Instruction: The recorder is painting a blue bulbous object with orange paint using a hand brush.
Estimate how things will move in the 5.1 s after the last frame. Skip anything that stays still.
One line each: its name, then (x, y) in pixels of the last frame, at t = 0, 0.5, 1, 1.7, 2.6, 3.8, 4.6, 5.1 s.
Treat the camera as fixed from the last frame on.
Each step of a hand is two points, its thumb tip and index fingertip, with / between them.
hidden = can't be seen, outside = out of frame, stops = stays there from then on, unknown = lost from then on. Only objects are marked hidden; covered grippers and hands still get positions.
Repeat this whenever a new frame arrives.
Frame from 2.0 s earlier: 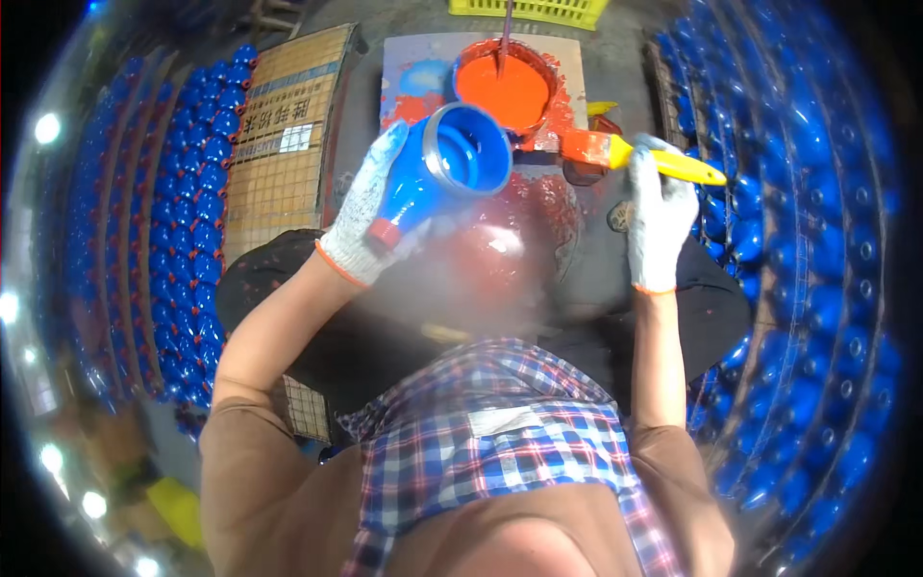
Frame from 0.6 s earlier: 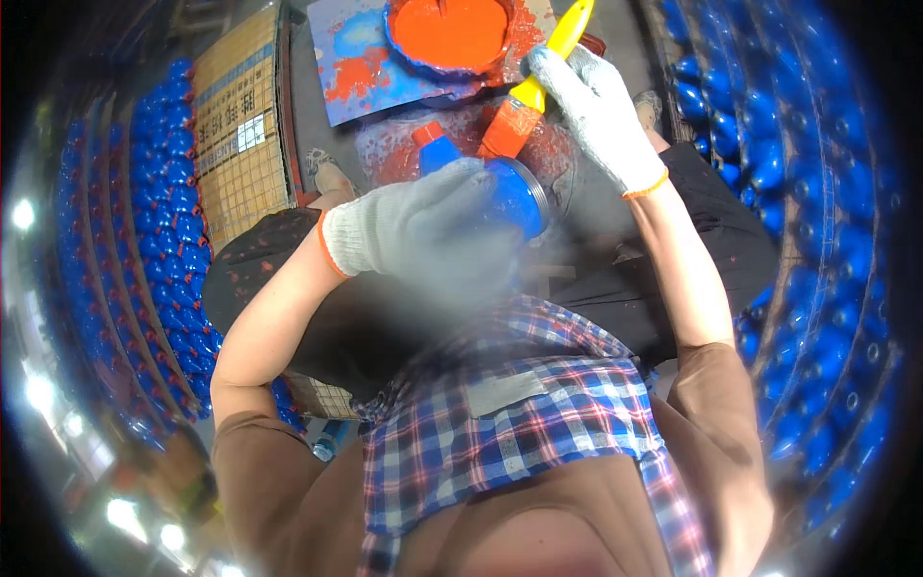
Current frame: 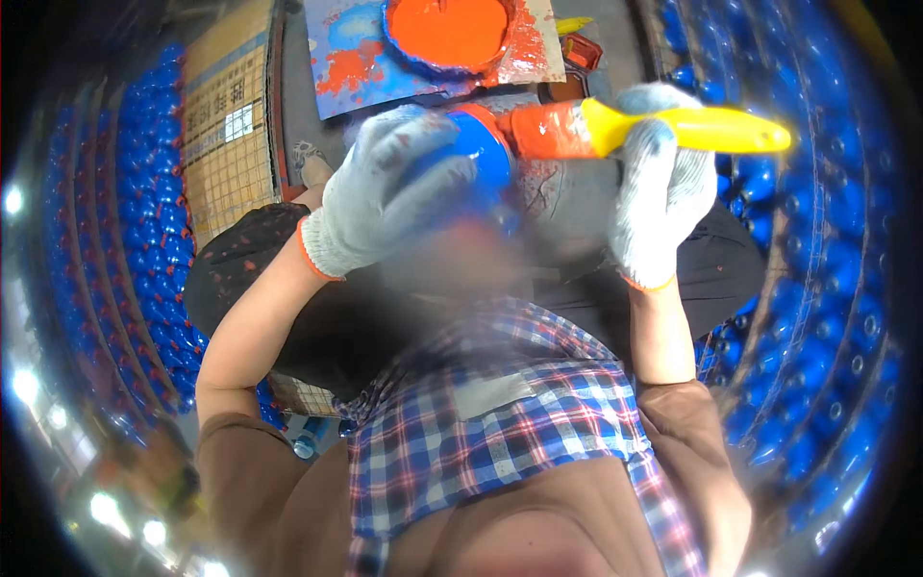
yellow-handled paintbrush: (635, 131) (622, 101) (552, 190) (624, 133) (619, 166) (568, 141) (587, 135) (641, 163)
blue bulbous metal housing: (459, 162) (461, 174) (413, 132) (407, 134) (409, 143) (457, 170) (445, 171) (440, 190)
left hand: (451, 206)/(475, 167) (450, 211)/(475, 184) (425, 122)/(396, 94) (342, 86)/(410, 81) (376, 88)/(421, 80) (469, 200)/(448, 131) (509, 212)/(518, 165) (472, 258)/(436, 117)
right hand: (634, 127)/(631, 102) (609, 99)/(595, 76) (526, 198)/(529, 184) (632, 135)/(623, 105) (623, 158)/(606, 132) (542, 145)/(546, 126) (601, 161)/(602, 140) (647, 183)/(660, 156)

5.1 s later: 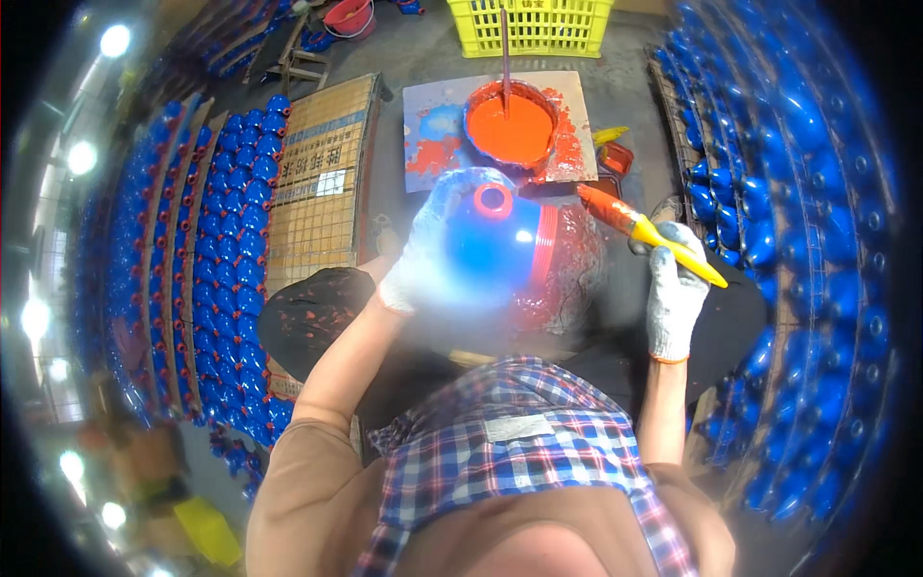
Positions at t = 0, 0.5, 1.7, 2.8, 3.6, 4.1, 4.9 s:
yellow-handled paintbrush: (649, 234) (640, 206) (650, 108) (538, 104) hidden hidden (665, 4)
blue bulbous metal housing: (493, 238) (474, 224) (215, 301) hidden hidden hidden hidden
left hand: (511, 294)/(495, 187) (481, 247)/(457, 176) (184, 330)/(198, 282) (292, 369)/(285, 374) (340, 303)/(330, 300) (344, 294)/(336, 299) (479, 97)/(545, 101)
right hand: (654, 250)/(664, 227) (642, 211)/(650, 185) (643, 111)/(648, 88) (573, 113)/(560, 95) unknown

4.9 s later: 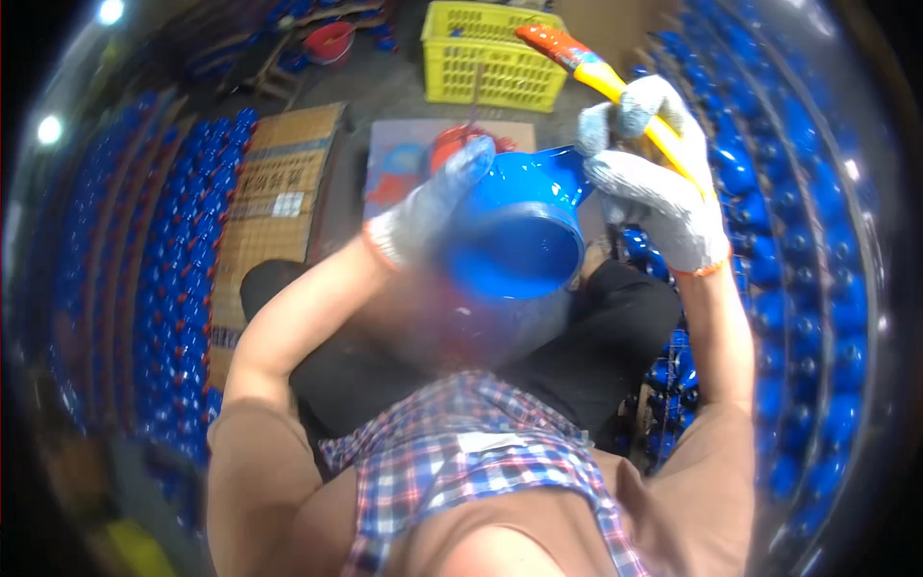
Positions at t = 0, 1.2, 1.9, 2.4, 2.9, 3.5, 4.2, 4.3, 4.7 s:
yellow-handled paintbrush: (623, 95) (520, 216) (548, 257) (545, 271) (527, 251) (578, 246) (591, 240) (589, 232) (526, 185)
blue bulbous metal housing: (516, 219) (438, 293) (452, 299) (438, 316) (426, 279) (441, 281) (399, 206) (395, 213) (411, 241)
left hand: (462, 149)/(509, 156) (434, 318)/(440, 263) (449, 327)/(449, 271) (400, 277)/(446, 292) (440, 281)/(467, 282) (439, 316)/(453, 249) (323, 190)/(410, 179) (324, 177)/(405, 175) (391, 209)/(416, 210)
right hand: (606, 157)/(629, 125) (529, 191)/(519, 210) (534, 267)/(530, 244) (553, 281)/(549, 266) (541, 264)/(538, 247) (582, 242)/(580, 228) (607, 232)/(600, 224) (601, 222)/(591, 217) (522, 179)/(529, 180)

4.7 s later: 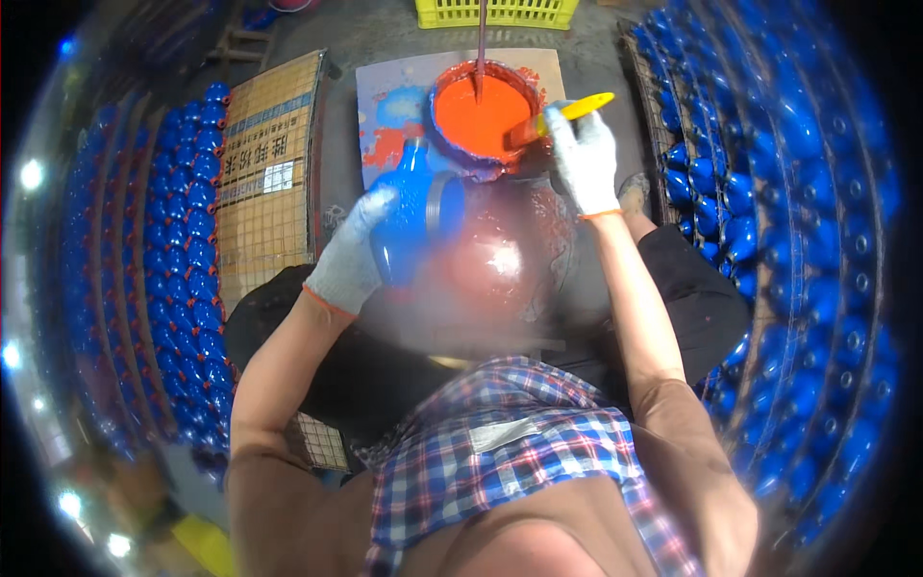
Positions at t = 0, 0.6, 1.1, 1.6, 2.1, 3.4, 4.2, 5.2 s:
yellow-handled paintbrush: (555, 118) (586, 138) (557, 173) (624, 226) (550, 255) (588, 214) (599, 214) (615, 266)
blue bulbous metal housing: (414, 213) (470, 234) (503, 265) (487, 244) (466, 216) (470, 238) (444, 237) (459, 189)
left hand: (380, 181)/(416, 168) (455, 280)/(483, 272) (491, 308)/(527, 318) (500, 276)/(485, 208) (441, 172)/(468, 170) (487, 267)/(470, 217) (460, 201)/(506, 185) (492, 216)/(432, 158)
right hand: (550, 112)/(558, 112) (589, 126)/(582, 132) (560, 156)/(550, 156) (597, 225)/(599, 203) (540, 289)/(548, 277) (571, 214)/(567, 200) (597, 229)/(601, 207) (603, 278)/(622, 247)

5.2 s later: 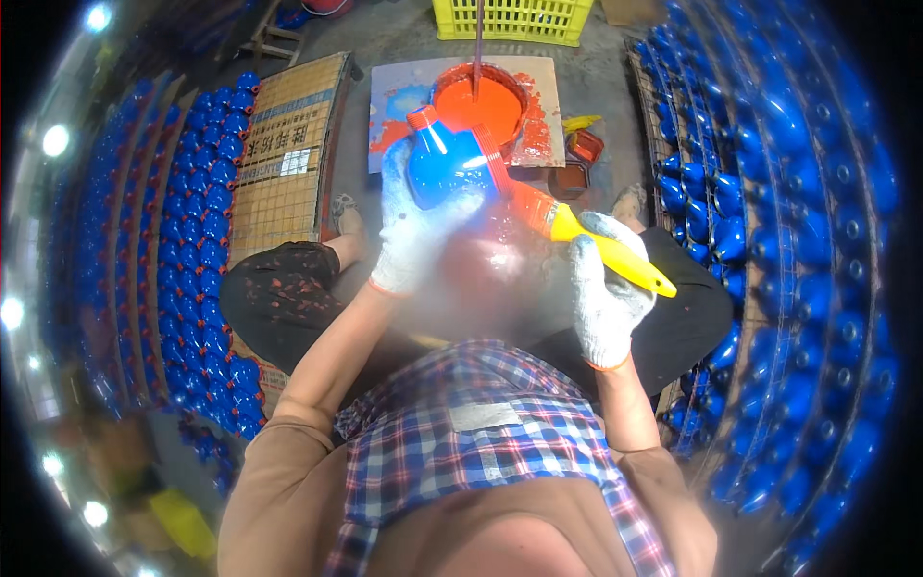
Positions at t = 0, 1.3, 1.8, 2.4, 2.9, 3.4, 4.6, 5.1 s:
yellow-handled paintbrush: (586, 238) (592, 160) (538, 111) (537, 107) (505, 116) (484, 137) hidden hidden
blue bulbous metal housing: (450, 166) (269, 120) (204, 179) (254, 263) (252, 334) (251, 345) hidden hidden
left hand: (475, 188)/(431, 142) (228, 130)/(313, 96) (181, 182)/(217, 135) (245, 268)/(247, 250) (271, 325)/(243, 331) (266, 342)/(238, 342) (258, 120)/(241, 100) (385, 99)/(383, 66)
right hand: (575, 249)/(592, 220) (588, 173)/(588, 150) (547, 129)/(528, 105) (533, 113)/(514, 93) (507, 122)/(485, 97) (480, 135)/(456, 115) unknown

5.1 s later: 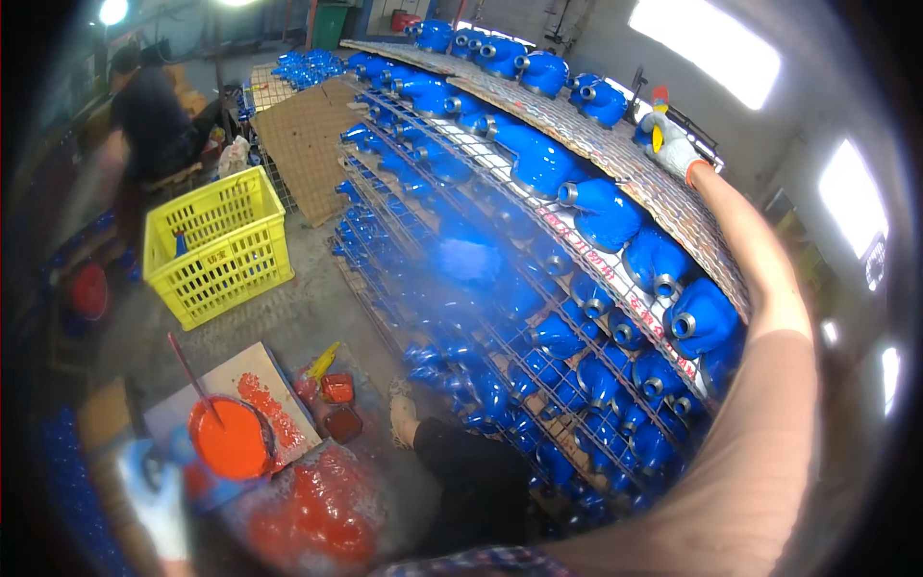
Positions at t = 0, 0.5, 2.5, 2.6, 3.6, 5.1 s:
yellow-handled paintbrush: (659, 121) (679, 85) (295, 514) (298, 523) (312, 509) (316, 531)
blue bulbous metal housing: (650, 133) (655, 135) (291, 570) (290, 570) outside (282, 563)
left hand: (163, 475)/(145, 448) (168, 501)/(149, 479) outside/(265, 555) outside/(266, 555) (247, 574)/(282, 575) (284, 575)/(277, 542)
right hand: (649, 140)/(646, 127) (668, 106)/(666, 91) (297, 522)/(278, 508) (297, 528)/(279, 516) (330, 521)/(321, 498) (312, 534)/(301, 524)

